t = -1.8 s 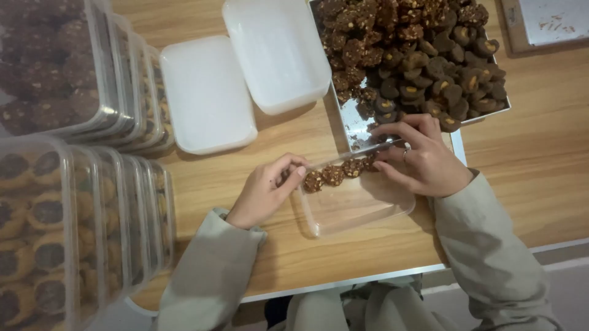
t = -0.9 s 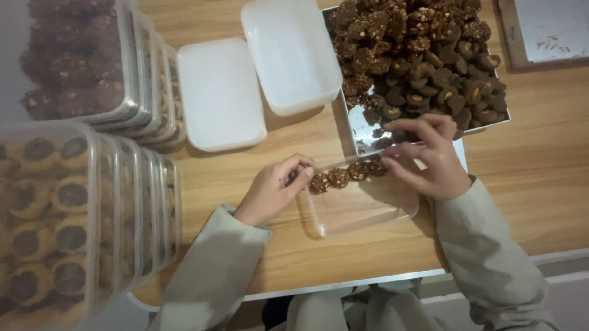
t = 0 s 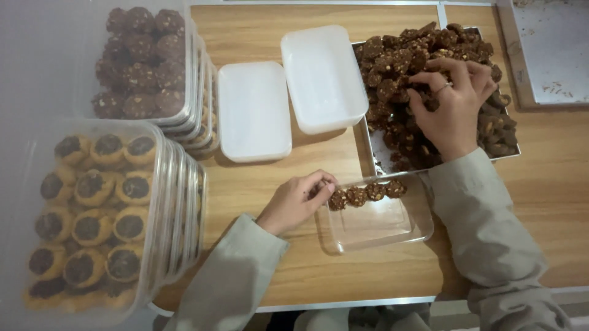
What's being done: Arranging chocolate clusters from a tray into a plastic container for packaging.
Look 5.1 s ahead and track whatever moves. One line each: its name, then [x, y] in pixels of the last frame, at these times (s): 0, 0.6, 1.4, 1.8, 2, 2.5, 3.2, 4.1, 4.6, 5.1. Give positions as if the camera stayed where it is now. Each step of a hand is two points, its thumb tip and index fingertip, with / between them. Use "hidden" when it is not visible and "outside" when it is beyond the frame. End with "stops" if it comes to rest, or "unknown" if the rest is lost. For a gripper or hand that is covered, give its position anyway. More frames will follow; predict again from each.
nutty chocolate cluster: hidden hidden [429, 67] [430, 65] [434, 64] [440, 116] [436, 127] [424, 158] [407, 195] [404, 205]
right hand: [410, 85]/[414, 80] [416, 72]/[426, 46] [420, 78]/[437, 54] [422, 74]/[441, 53] [418, 75]/[445, 50] [428, 122]/[447, 106] [424, 131]/[441, 113] [418, 171]/[421, 146] [408, 211]/[409, 187] [403, 220]/[414, 199]

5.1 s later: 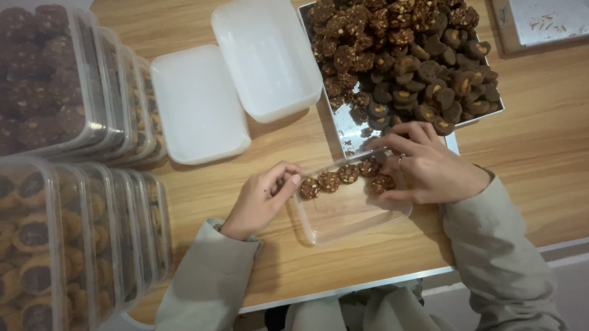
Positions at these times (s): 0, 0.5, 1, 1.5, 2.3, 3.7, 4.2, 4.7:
nutty chocolate cluster: hidden hidden hidden hidden hidden hidden [392, 114] [403, 125]
left hand: [299, 178]/[307, 177] [299, 177]/[307, 178] [299, 178]/[306, 178] [298, 178]/[306, 179] [290, 182]/[296, 183] [295, 187]/[302, 183] [301, 186]/[309, 181] [300, 183]/[306, 177]
right hand: [380, 201]/[391, 176] [379, 203]/[395, 178] [389, 172]/[390, 163] [415, 114]/[414, 115] [373, 83]/[373, 79] [348, 75]/[345, 69] [395, 113]/[397, 92] [415, 121]/[410, 106]

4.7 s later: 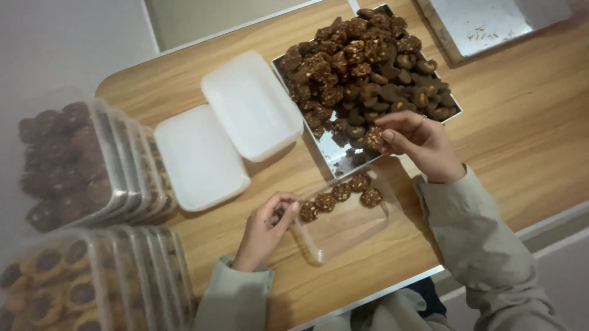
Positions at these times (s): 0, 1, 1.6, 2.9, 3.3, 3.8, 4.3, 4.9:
nutty chocolate cluster: [375, 138] [383, 166] [385, 199] [379, 220] [377, 225] stops
left hand: [297, 204]/[301, 198] [304, 223]/[303, 202] [305, 221]/[302, 202] [301, 221]/[298, 200] [301, 221]/[298, 202] [301, 220]/[298, 202] stops
right hand: [384, 133]/[378, 121] [393, 179]/[382, 158] [395, 212]/[384, 195] [387, 222]/[373, 212] [384, 229]/[367, 222] [384, 232]/[371, 220] [382, 233]/[365, 210] [377, 235]/[379, 224]

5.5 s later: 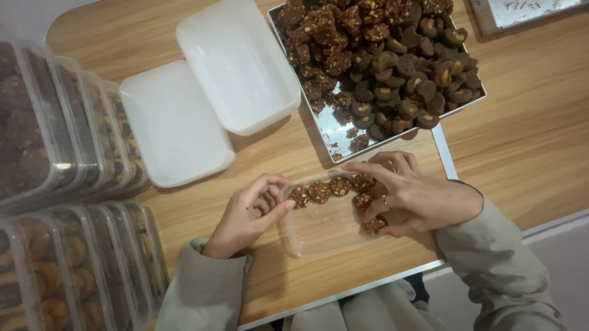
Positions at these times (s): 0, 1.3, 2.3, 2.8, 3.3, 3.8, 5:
clear plastic container: [341, 211] [328, 224] [333, 219] stops
nutty chocolate cluster: [364, 201] [364, 201] [355, 215] [357, 214] stops
nutty chocolate cluster: [374, 223] [355, 243] [360, 234] stops
left hand: [292, 204]/[293, 188] [288, 197]/[291, 190] [285, 195]/[288, 188] [286, 196]/[289, 188] [286, 196]/[290, 188] [285, 196]/[290, 188] [281, 194]/[286, 188]
right hand: [380, 234]/[368, 223] [363, 260]/[331, 234] [364, 220]/[351, 211] [368, 223]/[355, 211] [369, 226]/[357, 213] [368, 227]/[361, 211] [371, 213]/[355, 214]

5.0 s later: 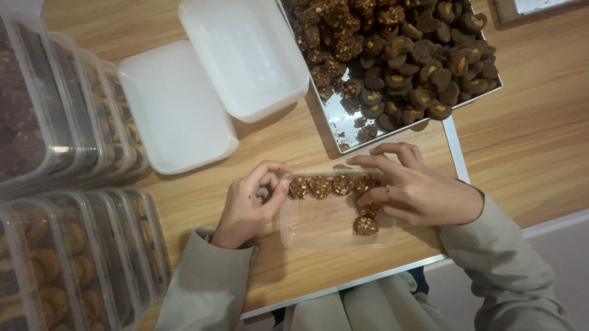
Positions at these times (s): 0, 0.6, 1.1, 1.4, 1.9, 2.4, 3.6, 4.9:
right hand: [379, 205]/[362, 206] [385, 190]/[369, 198] [369, 225]/[357, 216] [376, 209]/[364, 217] [377, 205]/[369, 206] [375, 210]/[376, 215] [393, 207]/[406, 218] [385, 203]/[393, 222]

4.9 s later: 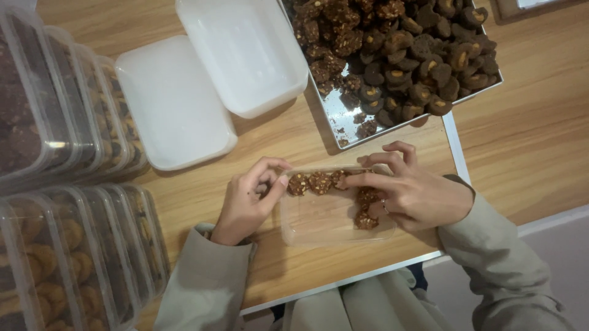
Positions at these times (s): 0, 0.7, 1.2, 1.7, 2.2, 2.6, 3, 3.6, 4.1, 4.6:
clear plastic container: [339, 205] [338, 204] [338, 204] [338, 203] [336, 191] stops
right hand: [385, 200]/[392, 219] [374, 205]/[375, 217] [383, 202]/[374, 215] [380, 165]/[371, 165] [386, 123]/[382, 125] [352, 77]/[353, 66] [341, 69]/[357, 58] [350, 59]/[362, 57] [356, 71]/[354, 57] [351, 61]/[356, 49]

